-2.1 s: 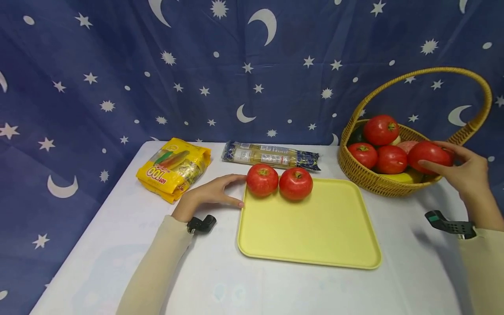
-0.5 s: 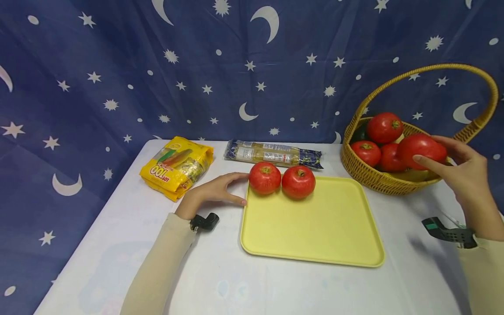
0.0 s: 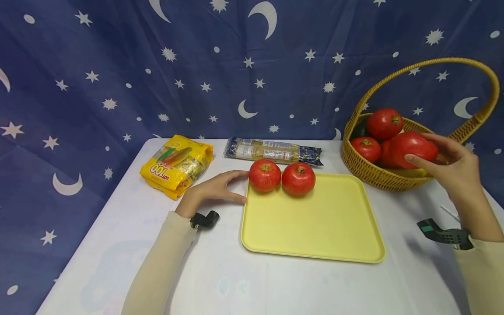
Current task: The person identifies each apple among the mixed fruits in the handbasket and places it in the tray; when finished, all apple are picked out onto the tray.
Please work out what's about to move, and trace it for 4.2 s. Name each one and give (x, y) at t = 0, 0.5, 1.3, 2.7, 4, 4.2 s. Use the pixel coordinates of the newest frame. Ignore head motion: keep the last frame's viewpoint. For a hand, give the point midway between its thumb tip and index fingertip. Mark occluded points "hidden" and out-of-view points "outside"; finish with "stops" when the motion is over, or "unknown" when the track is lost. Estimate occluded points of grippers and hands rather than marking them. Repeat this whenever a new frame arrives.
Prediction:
red apple: (413, 151) (401, 152) (387, 153) (356, 168) (335, 183) (335, 182)
right hand: (415, 144) (406, 145) (391, 148) (359, 163) (337, 184) (338, 185)

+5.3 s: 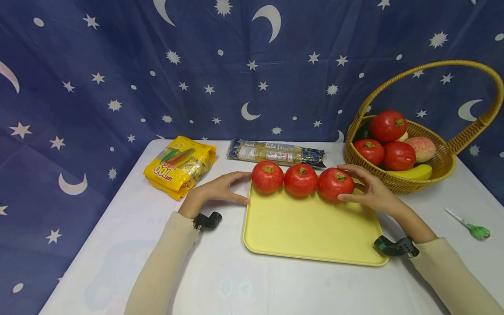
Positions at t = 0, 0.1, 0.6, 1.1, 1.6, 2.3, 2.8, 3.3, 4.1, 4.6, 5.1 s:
right hand: (337, 182) (337, 182) (340, 181) (351, 173) (364, 160) (381, 141) (388, 129) (391, 121) (385, 118) stops

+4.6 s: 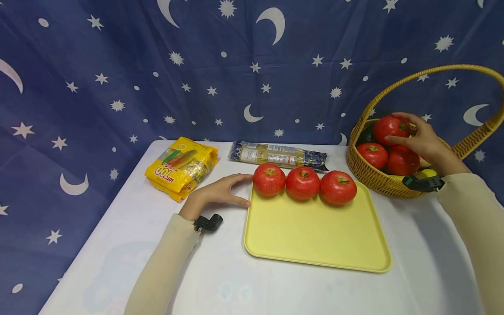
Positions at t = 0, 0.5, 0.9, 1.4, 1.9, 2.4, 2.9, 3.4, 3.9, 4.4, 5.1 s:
red apple: (391, 130) (391, 131) (391, 130) (392, 129) (394, 130) (391, 132) (384, 139) (373, 148) (351, 164) (338, 181) (315, 192)
right hand: (385, 123) (387, 123) (388, 122) (389, 121) (395, 122) (396, 127) (391, 134) (380, 145) (358, 163) (345, 182) (323, 193)

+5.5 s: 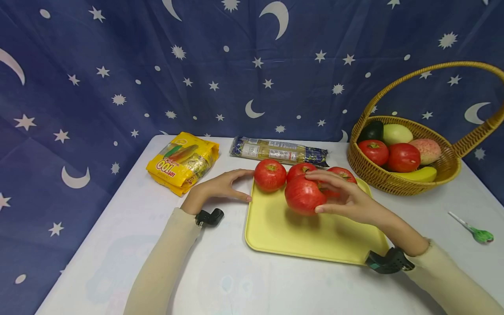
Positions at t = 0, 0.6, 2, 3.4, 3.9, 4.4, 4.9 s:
red apple: (306, 195) (294, 203) (278, 207) (267, 206) stops
right hand: (311, 195) (297, 203) (275, 206) (274, 203) (278, 203) (290, 205) (303, 202)

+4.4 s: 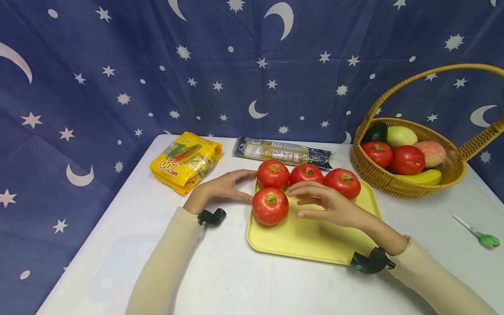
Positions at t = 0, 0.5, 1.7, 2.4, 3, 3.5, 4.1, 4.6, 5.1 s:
right hand: (292, 206) (306, 203) (361, 172) (378, 158) (382, 152) (379, 153) (377, 148) (373, 151) (371, 152)

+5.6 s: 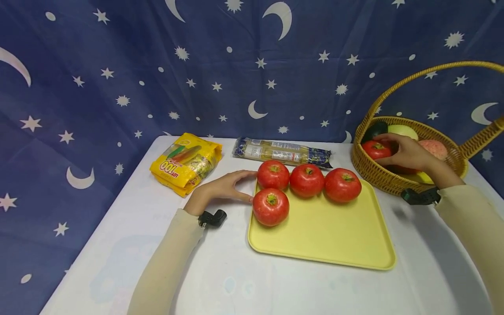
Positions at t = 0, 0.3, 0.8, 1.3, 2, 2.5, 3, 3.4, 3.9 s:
red apple: (377, 152) (378, 152) (380, 151) (381, 148) (386, 147) (394, 146) (400, 149) (390, 153) (382, 157)
right hand: (374, 152) (375, 150) (378, 150) (381, 145) (386, 141) (396, 139) (402, 139) (393, 146) (384, 152)

